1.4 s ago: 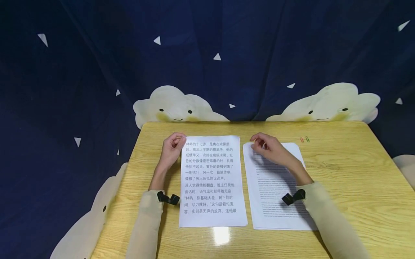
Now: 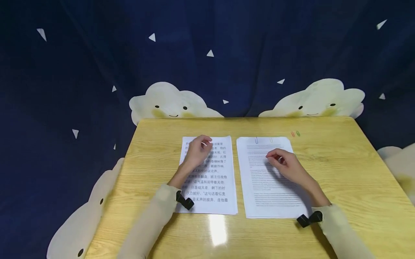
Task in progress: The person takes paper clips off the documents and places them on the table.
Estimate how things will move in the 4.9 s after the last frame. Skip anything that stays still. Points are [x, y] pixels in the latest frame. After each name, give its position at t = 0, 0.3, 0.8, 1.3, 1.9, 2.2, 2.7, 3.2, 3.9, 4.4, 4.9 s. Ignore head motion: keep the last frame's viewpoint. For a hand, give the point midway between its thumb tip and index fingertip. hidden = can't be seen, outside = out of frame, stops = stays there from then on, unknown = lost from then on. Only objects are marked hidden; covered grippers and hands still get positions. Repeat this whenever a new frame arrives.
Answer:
yellow paper clip: [272, 140] [272, 140] [272, 140] [272, 140] [272, 140] [272, 140] [272, 140] [282, 134] stops
left hand: [212, 142] [235, 143] [244, 144] [247, 144] [245, 139] [244, 135] stops
right hand: [270, 158] [281, 157] [284, 159] [286, 150] [287, 132] stops

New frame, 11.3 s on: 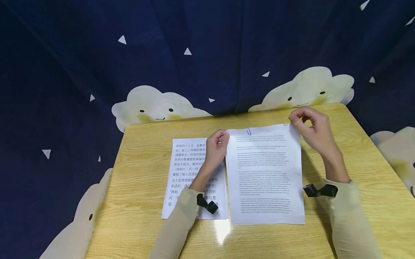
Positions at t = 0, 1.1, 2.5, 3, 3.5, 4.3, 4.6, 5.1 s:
yellow paper clip: [287, 122] [301, 119] [297, 129] hidden hidden hidden hidden hidden
right hand: [292, 118] [304, 116] [299, 125] [295, 130] [293, 131] stops

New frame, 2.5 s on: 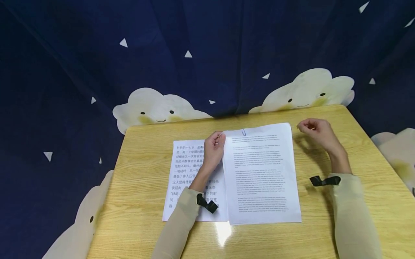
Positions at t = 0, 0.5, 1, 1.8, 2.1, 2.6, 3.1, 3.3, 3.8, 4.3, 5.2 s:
right hand: [300, 126] [295, 131] [293, 133] [292, 133] [292, 133] [292, 133] [298, 125] [298, 120] [293, 116] [281, 121] [263, 131]

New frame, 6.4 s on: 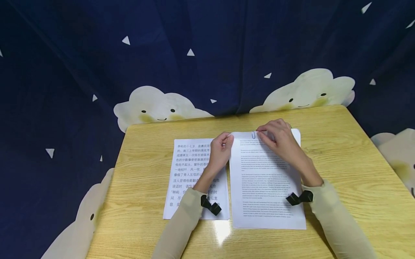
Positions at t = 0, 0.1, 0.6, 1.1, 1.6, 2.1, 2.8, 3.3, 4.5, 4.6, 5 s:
blue paper clip: [254, 135] [254, 135] [255, 137] [257, 138] [258, 136] [257, 137] [258, 137] [258, 137] [261, 134] [263, 133] [272, 127]
right hand: [259, 134] [259, 134] [257, 135] [259, 135] [260, 135] [259, 135] [260, 135] [261, 134] [265, 130] [267, 129] [275, 125]

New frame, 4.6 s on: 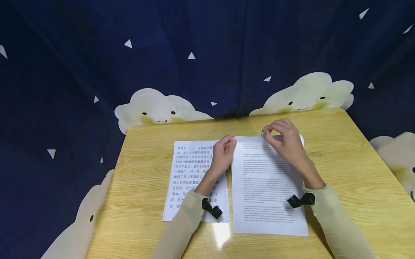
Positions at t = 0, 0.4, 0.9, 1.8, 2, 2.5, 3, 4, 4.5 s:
blue paper clip: [263, 135] [271, 129] [283, 124] [294, 120] [295, 121] [298, 123] [297, 129] [294, 136] [294, 138]
right hand: [266, 132] [275, 128] [287, 122] [297, 119] [299, 119] [302, 121] [301, 125] [298, 133] [298, 135]

